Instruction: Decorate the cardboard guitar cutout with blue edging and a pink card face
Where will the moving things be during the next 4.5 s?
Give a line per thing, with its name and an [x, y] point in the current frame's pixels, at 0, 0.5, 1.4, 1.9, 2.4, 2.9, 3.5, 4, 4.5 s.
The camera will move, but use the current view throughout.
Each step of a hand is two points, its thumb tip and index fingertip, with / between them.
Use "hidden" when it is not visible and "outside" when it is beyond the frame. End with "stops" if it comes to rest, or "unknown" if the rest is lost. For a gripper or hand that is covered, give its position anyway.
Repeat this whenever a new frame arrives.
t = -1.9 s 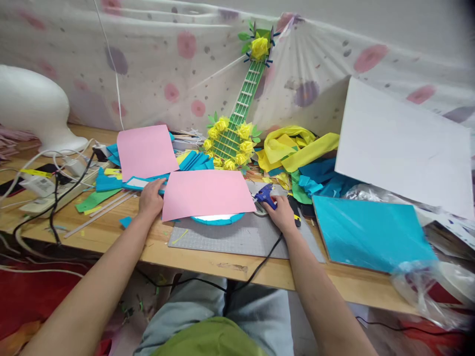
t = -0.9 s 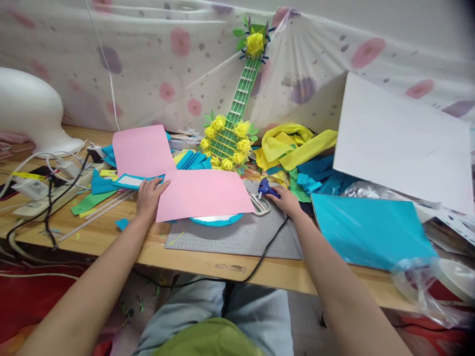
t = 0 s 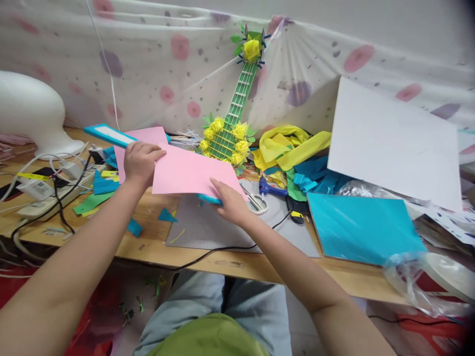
pink card sheet: [196, 173] [228, 126] [185, 234] [211, 212] [216, 218] [216, 217] [210, 198] [202, 217] [196, 209]
blue-covered cardboard guitar cutout: [206, 198] [216, 174] [215, 211] [245, 176] [220, 200] [216, 204] [210, 193] [206, 216] [206, 214]
right hand: [210, 207]/[207, 180] [251, 168]/[244, 159] [233, 188]/[237, 189] [275, 166]/[271, 171] [247, 185]/[248, 191] [243, 192]/[244, 194] [235, 188]/[233, 182] [223, 196]/[220, 195] [219, 192]/[218, 189]

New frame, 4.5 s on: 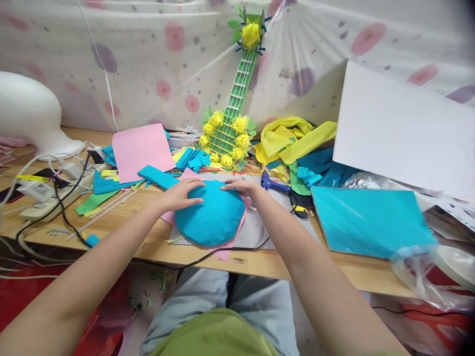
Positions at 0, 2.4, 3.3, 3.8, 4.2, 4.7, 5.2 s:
blue-covered cardboard guitar cutout: [208, 211] [206, 202] [206, 202] [206, 202] [207, 201] [207, 201] [211, 209]
left hand: [203, 201]/[207, 187] [191, 165]/[193, 161] [191, 169]/[194, 167] [197, 173]/[196, 171] [200, 177]/[200, 179] [202, 173]/[198, 174] [201, 186]/[199, 183]

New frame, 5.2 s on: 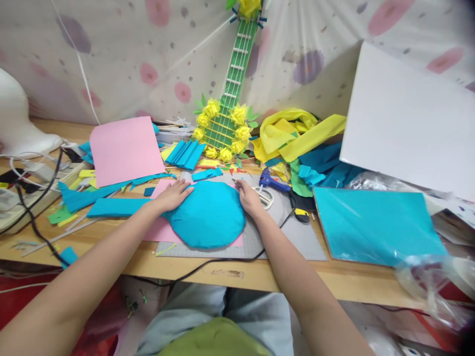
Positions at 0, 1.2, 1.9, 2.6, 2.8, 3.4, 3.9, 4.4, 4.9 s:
pink card sheet: [193, 216] [193, 216] [193, 216] [193, 216] [194, 217] [194, 220] [199, 218] [202, 219] [205, 222]
blue-covered cardboard guitar cutout: [204, 214] [201, 216] [202, 217] [223, 172] [234, 165] [235, 165] [232, 165] [209, 184] [204, 204]
left hand: [193, 189]/[192, 184] [186, 195]/[186, 184] [188, 204]/[186, 178] [171, 166]/[174, 160] [194, 194]/[196, 184] [195, 206]/[192, 188] [195, 187]/[195, 187] unknown
right hand: [240, 188]/[234, 181] [225, 210]/[226, 185] [221, 206]/[227, 179] [262, 173]/[257, 171] [269, 173]/[260, 170] [271, 174]/[261, 170] [269, 173]/[255, 167] [248, 178]/[241, 174] [236, 184]/[233, 183]

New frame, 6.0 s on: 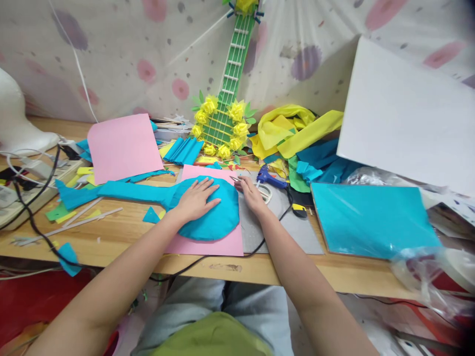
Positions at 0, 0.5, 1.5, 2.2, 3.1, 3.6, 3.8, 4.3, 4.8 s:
right hand: [242, 178]/[237, 177] [242, 182]/[236, 179] [238, 187]/[231, 183] [242, 185]/[237, 177] [233, 189]/[228, 180] [238, 187]/[229, 179] [238, 187]/[229, 181] [238, 187]/[228, 182] [252, 181]/[245, 176]

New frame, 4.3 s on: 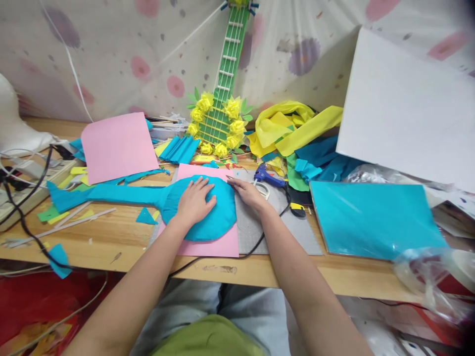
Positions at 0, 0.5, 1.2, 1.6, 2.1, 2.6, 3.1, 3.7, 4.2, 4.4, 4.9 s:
right hand: [234, 186]/[224, 181] [248, 180]/[241, 175] [232, 192]/[228, 182] [232, 192]/[229, 182] [232, 192]/[229, 183] [232, 192]/[228, 184] [232, 193]/[228, 185] [233, 190]/[229, 182] [233, 176]/[230, 176] [214, 163]/[213, 164] [204, 158]/[203, 158]

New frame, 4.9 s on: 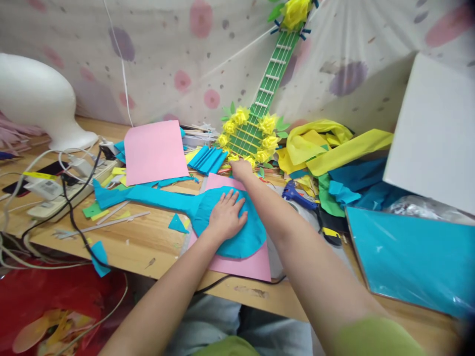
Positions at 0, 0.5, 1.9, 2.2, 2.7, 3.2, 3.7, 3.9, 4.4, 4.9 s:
orange pencil: [243, 170] [247, 169] [259, 179] [243, 172] [214, 174] [211, 177] [220, 175] [231, 175] [259, 182] [276, 200]
left hand: [247, 213]/[244, 199] [246, 213]/[243, 196] [215, 183]/[215, 184] [243, 212]/[242, 195] stops
right hand: [233, 168]/[232, 168] [254, 172]/[251, 172] [266, 169]/[261, 177] [249, 163]/[248, 170] [213, 163]/[215, 172] [207, 168]/[213, 177] [217, 168]/[221, 174] [229, 168]/[232, 176] [258, 176]/[258, 184] [276, 196]/[268, 202]

